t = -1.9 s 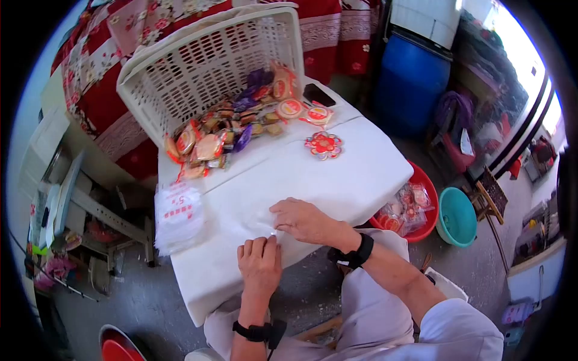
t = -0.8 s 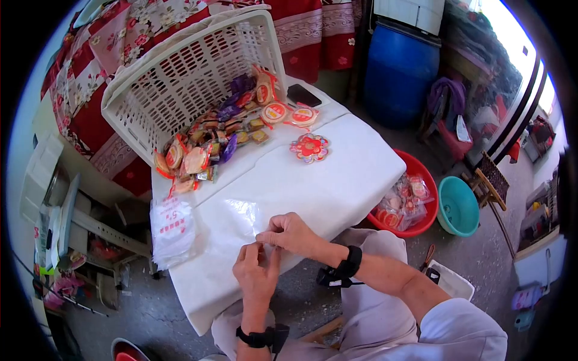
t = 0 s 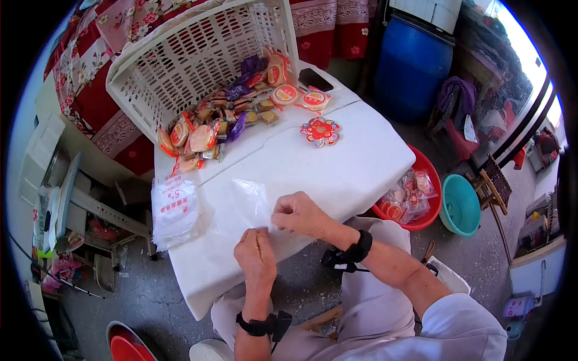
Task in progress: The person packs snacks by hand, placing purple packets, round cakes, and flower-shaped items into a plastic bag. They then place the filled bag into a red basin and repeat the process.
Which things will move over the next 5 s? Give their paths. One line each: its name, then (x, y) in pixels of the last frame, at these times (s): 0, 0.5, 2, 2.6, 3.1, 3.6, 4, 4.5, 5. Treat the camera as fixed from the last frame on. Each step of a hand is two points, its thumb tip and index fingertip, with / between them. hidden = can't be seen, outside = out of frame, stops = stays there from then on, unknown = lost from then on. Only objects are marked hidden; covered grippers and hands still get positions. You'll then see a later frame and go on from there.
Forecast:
clear plastic bag: (244, 209) (252, 202) (257, 206) (266, 202) (268, 205) (265, 204) (261, 204) (236, 215) (231, 218)
purple snack packet: hidden hidden hidden hidden (232, 83) (239, 95) (245, 128) (274, 207) (274, 227)
round cake in red-edged wrapper: (202, 138) (202, 138) (202, 138) (191, 179) (185, 187) stops
red flower-shaped snack: hidden hidden hidden hidden (232, 127) (232, 127) (224, 151) (218, 176) (218, 176)
left hand: (260, 230)/(265, 232) (276, 236)/(273, 222) (276, 239)/(269, 224) (272, 235)/(267, 223) (277, 241)/(265, 226) (274, 233)/(266, 224) (271, 233)/(266, 224) (253, 230)/(253, 226) (250, 229)/(250, 225)
right hand: (270, 217)/(275, 222) (287, 188)/(295, 191) (195, 102)/(210, 88) (216, 129)/(225, 118) (235, 81)/(239, 67) (243, 97)/(240, 87) (249, 135)/(242, 118) (280, 213)/(270, 195) (287, 232)/(272, 221)

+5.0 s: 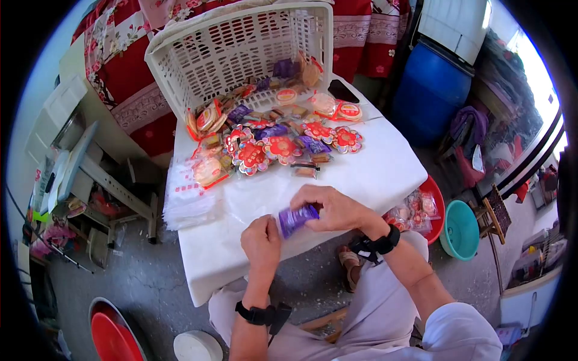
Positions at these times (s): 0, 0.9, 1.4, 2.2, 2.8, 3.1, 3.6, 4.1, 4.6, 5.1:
clear plastic bag: (253, 206) (258, 207) (261, 207) (263, 211) (263, 207) (262, 206) (270, 207) (268, 208) (258, 208) (258, 208)
purple snack packet: (297, 218) (294, 215) (279, 204) (260, 204) (248, 196) stops
purple snack packet: (314, 144) (314, 144) (314, 144) (314, 144) (314, 144) (314, 144) (311, 146) (331, 137) (309, 209) (282, 215)
left hand: (271, 219)/(270, 215) (267, 219)/(265, 208) (289, 228)/(286, 212) (278, 227)/(277, 215) (286, 232)/(286, 220) (268, 228)/(270, 216) (293, 229)/(292, 225) (287, 230)/(286, 232) (278, 225)/(276, 219) (289, 232)/(286, 216)
right hand: (309, 224)/(296, 212) (313, 222)/(304, 208) (296, 224)/(292, 217) (276, 232)/(278, 226) (266, 227)/(255, 202) (283, 238)/(274, 228) (311, 152)/(327, 142) (343, 136)/(346, 136) (327, 201)/(326, 210) (299, 214)/(297, 225)

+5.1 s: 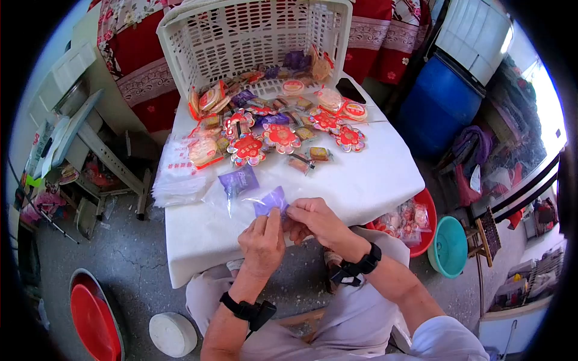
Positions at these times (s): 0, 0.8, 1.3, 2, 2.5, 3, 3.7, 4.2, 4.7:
clear plastic bag: (248, 194) (237, 203) stops
purple snack packet: (238, 181) (228, 189) (221, 189) stops
purple snack packet: (272, 204) (236, 211) (233, 210) stops
purple snack packet: (275, 119) (275, 119) (275, 119) (275, 119) (266, 121) (276, 131) (281, 213) (282, 206) (264, 210)
red flower-shaped snack: (281, 136) (281, 136) (281, 136) (296, 122) hidden hidden (300, 133) stops
left hand: (277, 222)/(276, 205) (266, 219)/(264, 205) (256, 218)/(254, 204) (263, 227)/(260, 222) (264, 226)/(261, 223) (261, 220)/(260, 217) (261, 218)/(260, 207) (261, 221)/(258, 207) (268, 223)/(265, 207)
right hand: (289, 206)/(286, 217) (267, 220)/(266, 215) (276, 208)/(282, 207) (285, 154)/(287, 146) (269, 123)/(276, 117) (293, 136)/(290, 142) (292, 216)/(286, 225) (298, 208)/(295, 214) (269, 226)/(274, 238)

